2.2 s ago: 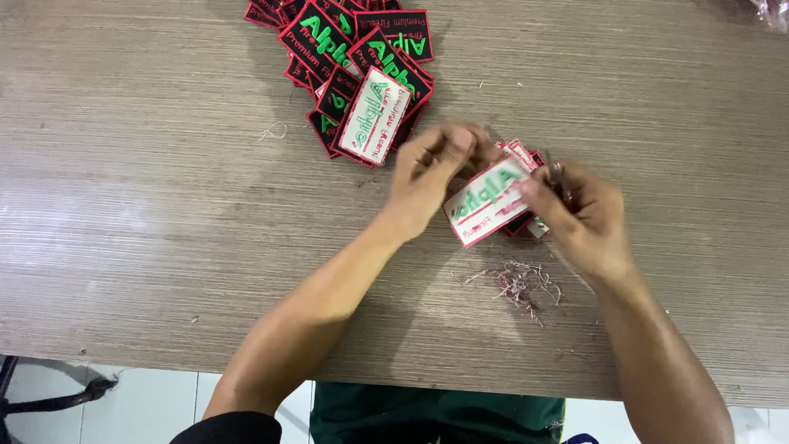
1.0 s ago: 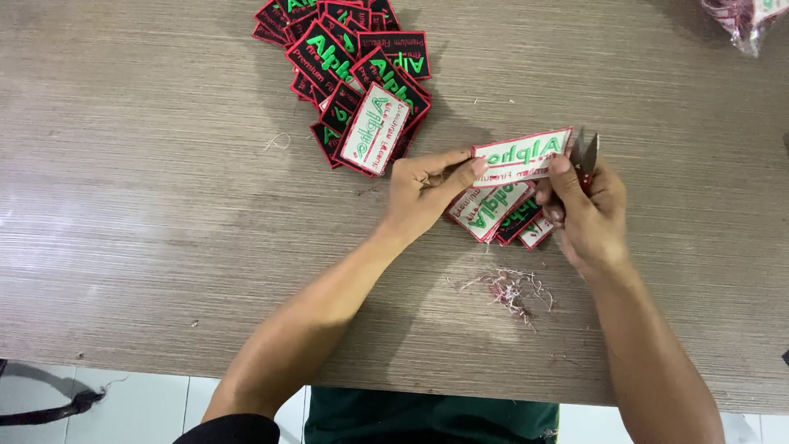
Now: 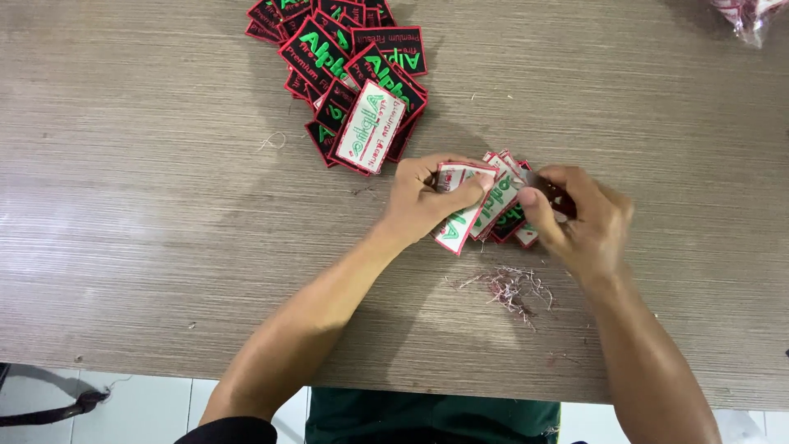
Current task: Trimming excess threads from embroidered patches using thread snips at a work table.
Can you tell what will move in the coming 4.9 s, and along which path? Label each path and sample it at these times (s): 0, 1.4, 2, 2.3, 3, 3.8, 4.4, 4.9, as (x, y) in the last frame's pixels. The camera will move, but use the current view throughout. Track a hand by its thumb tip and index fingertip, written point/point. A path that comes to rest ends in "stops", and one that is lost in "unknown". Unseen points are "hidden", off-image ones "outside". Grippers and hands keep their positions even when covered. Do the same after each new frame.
black and red embroidered Alpha patch: (461, 207) (485, 184) (497, 178) (494, 179) (492, 155) (508, 152) (502, 188) (508, 182)
red-handled thread snips: (549, 194) (558, 182) (597, 188) (593, 181) (572, 172) (597, 165) (577, 178) (586, 176)
left hand: (489, 181)/(486, 170) (503, 225)/(504, 233) (430, 152)/(449, 107) (487, 187)/(487, 190) (482, 162)/(487, 161) (442, 139)/(474, 134) (467, 160)/(478, 171) (506, 215)/(504, 146)
right hand: (525, 188)/(540, 182) (503, 196)/(532, 199) (542, 177)/(569, 195) (537, 172)/(571, 184) (529, 171)/(537, 172) (547, 167)/(554, 163) (543, 164)/(544, 163) (550, 164)/(551, 163)

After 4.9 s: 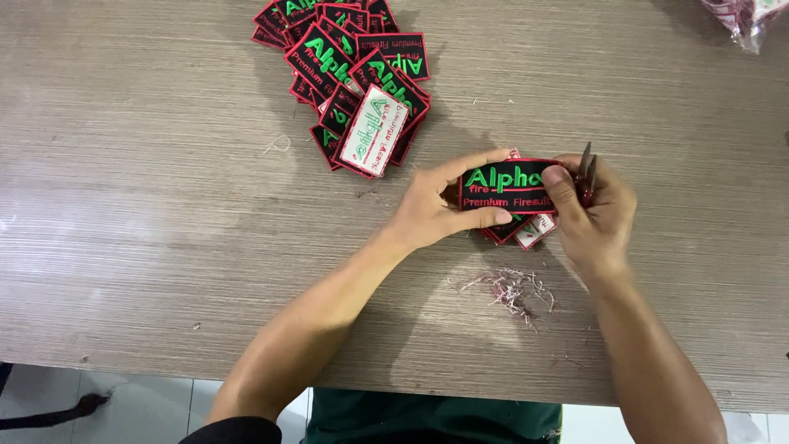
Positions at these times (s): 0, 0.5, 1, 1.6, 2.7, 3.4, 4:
black and red embroidered Alpha patch: (509, 186) (425, 114) (390, 137) stops
black and red embroidered Alpha patch: hidden (485, 190) (506, 187) (492, 205) (478, 219) (482, 231) (474, 221)
red-handled thread snips: (586, 180) (545, 185) (558, 183) (551, 186) (586, 174) (550, 196) (517, 189)
left hand: (508, 218)/(505, 151) (440, 135)/(399, 89) (477, 177)/(473, 119) (500, 205)/(487, 153) (497, 189)/(487, 173) (485, 207)/(496, 175) (485, 169)/(488, 165)
right hand: (550, 169)/(551, 167) (515, 173)/(528, 169) (525, 169)/(537, 163) (522, 179)/(526, 185) (558, 160)/(545, 161) (517, 184)/(517, 184) (510, 185)/(504, 190)

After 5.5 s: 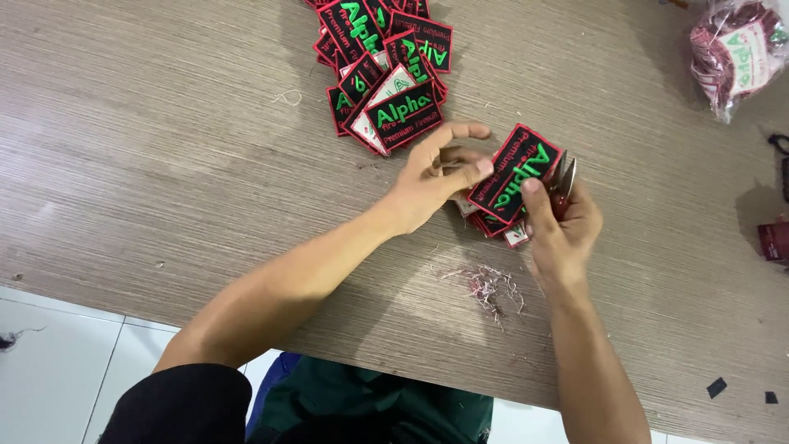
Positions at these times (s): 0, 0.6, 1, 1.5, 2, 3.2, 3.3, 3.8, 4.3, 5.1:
black and red embroidered Alpha patch: (515, 174) (547, 162) (530, 181) (486, 203) (482, 208) stops
red-handled thread snips: (562, 187) (589, 186) (587, 183) (531, 199) (526, 201) (533, 199) (534, 199) (534, 200) (522, 197) (528, 204)
left hand: (488, 167)/(484, 131) (497, 179)/(502, 163) (510, 193)/(513, 162) (492, 179)/(494, 168) (495, 189)/(499, 176) (493, 178)/(498, 164) (495, 177)/(499, 164) stops
right hand: (526, 177)/(532, 185) (558, 170)/(558, 182) (555, 175)/(558, 183) (514, 190)/(536, 185) (511, 189)/(525, 193) (520, 187)/(543, 188) (519, 188)/(543, 188) (516, 187)/(540, 188) (514, 190)/(531, 195) (515, 193)/(531, 197)

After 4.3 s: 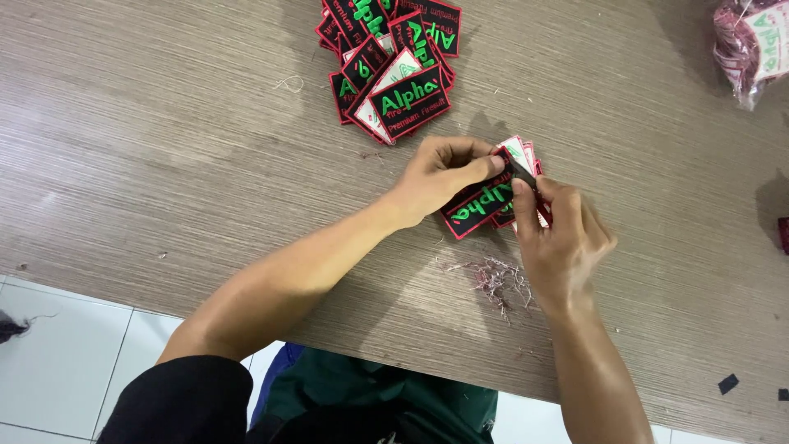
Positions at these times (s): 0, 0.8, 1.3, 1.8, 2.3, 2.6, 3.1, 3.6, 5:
black and red embroidered Alpha patch: (483, 196) (486, 196) (487, 197) (488, 197) (488, 199) (490, 200) (506, 178) (511, 168) (508, 171)
red-handled thread snips: (533, 187) (539, 195) (541, 199) (544, 199) (544, 199) (546, 198) (574, 186) (558, 184) (542, 194)
left hand: (502, 166)/(507, 164) (504, 168)/(510, 159) (502, 171)/(507, 164) (502, 172)/(507, 164) (505, 174)/(510, 165) (506, 173)/(512, 164) (492, 153)/(502, 153) (505, 167)/(510, 160) (506, 170)/(505, 174)
right hand: (524, 180)/(542, 185) (525, 183)/(542, 187) (526, 188)/(544, 193) (532, 187)/(546, 193) (530, 184)/(549, 191) (533, 181)/(551, 191) (545, 171)/(543, 181) (543, 173)/(565, 174) (526, 183)/(548, 184)

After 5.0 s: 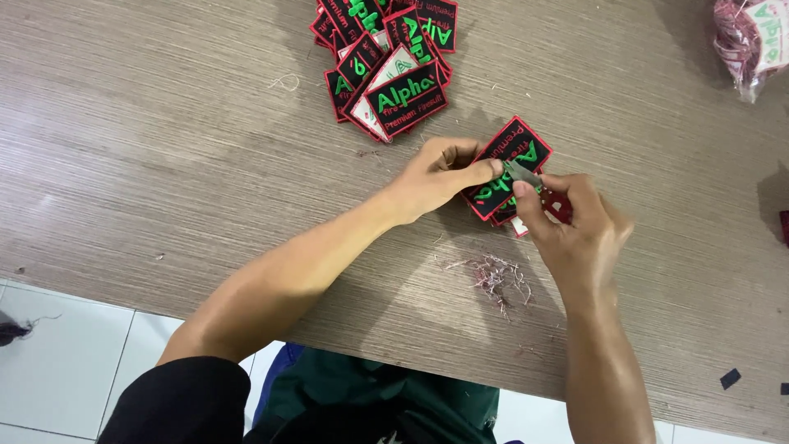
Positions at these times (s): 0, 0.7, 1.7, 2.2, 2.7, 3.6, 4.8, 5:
black and red embroidered Alpha patch: (507, 168) (509, 168) (506, 173) (503, 176) (501, 180) (528, 159) (519, 167) (521, 164)
red-handled thread snips: (541, 191) (553, 189) (551, 190) (545, 192) (566, 182) (551, 183) (549, 188) (554, 185)
left hand: (505, 167)/(504, 171) (506, 168)/(510, 161) (498, 173)/(496, 183) (497, 177)/(492, 188) (502, 164)/(486, 185) (498, 160)/(508, 157) stops
right hand: (525, 180)/(547, 180) (534, 173)/(562, 179) (537, 175)/(551, 183) (528, 180)/(549, 185) (530, 176)/(535, 182) (530, 175)/(562, 175) (536, 173)/(555, 181) (543, 169)/(559, 179)

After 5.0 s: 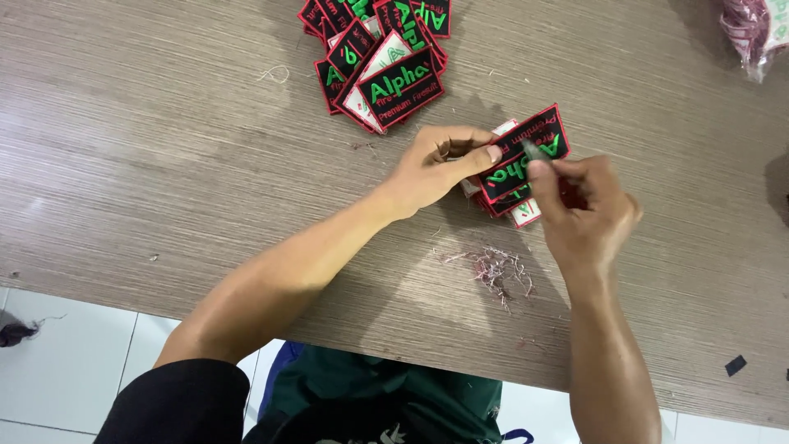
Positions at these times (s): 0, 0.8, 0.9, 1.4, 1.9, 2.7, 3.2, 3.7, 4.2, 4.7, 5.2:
black and red embroidered Alpha patch: (520, 153) (519, 154) (520, 154) (531, 147) (528, 148) (542, 134) (538, 139) (538, 145) (539, 151) stops
red-handled thread snips: (555, 174) (598, 167) (600, 167) (612, 165) (608, 164) (611, 164) (550, 156) (542, 162) (539, 166) (554, 174) (544, 177)
left hand: (499, 154)/(505, 147) (469, 120)/(507, 157) (473, 122)/(506, 163) (504, 167)/(502, 165) (501, 174)/(498, 173) (502, 167)/(508, 154) (495, 146)/(501, 140) (497, 152)/(506, 147) (500, 156)/(506, 153) (498, 155)/(505, 144) (501, 162)/(497, 99)
right hand: (543, 158)/(559, 168) (559, 152)/(561, 171) (560, 152)/(564, 168) (571, 146)/(574, 166) (571, 147)/(573, 166) (569, 150)/(577, 168) (532, 165)/(557, 148) (528, 158)/(549, 156) (527, 158)/(545, 163) (536, 166)/(555, 163) (526, 167)/(546, 166)

